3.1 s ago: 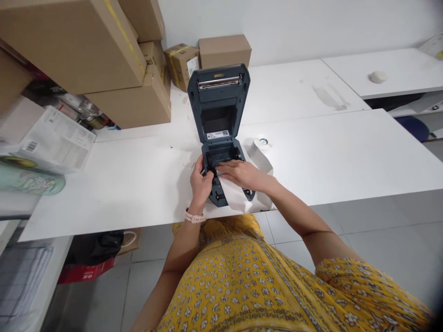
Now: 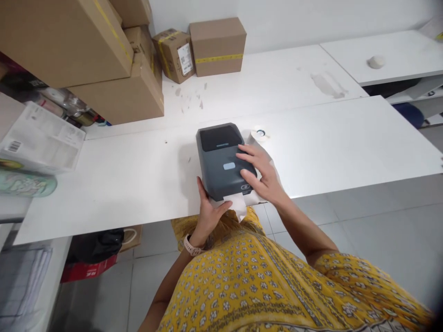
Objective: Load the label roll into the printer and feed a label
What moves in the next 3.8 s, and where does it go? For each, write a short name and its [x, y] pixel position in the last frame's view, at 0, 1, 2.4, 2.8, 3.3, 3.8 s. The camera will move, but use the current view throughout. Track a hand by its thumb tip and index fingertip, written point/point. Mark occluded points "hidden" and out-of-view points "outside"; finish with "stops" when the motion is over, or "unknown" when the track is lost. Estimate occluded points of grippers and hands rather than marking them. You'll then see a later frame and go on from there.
dark gray label printer: [224, 161] [224, 162] [224, 160] [228, 158] [218, 146] [218, 144]
white label roll: [237, 204] [238, 205] [226, 170] stops
left hand: [231, 200]/[198, 175] [231, 205]/[229, 226] [223, 198]/[202, 173] [199, 176]/[184, 149] [214, 161]/[199, 144] [211, 162]/[196, 144]
right hand: [242, 172]/[233, 158] [239, 176]/[246, 154] [232, 190]/[229, 172] [263, 161]/[255, 114] [228, 79]/[223, 61] [216, 165]/[214, 164]

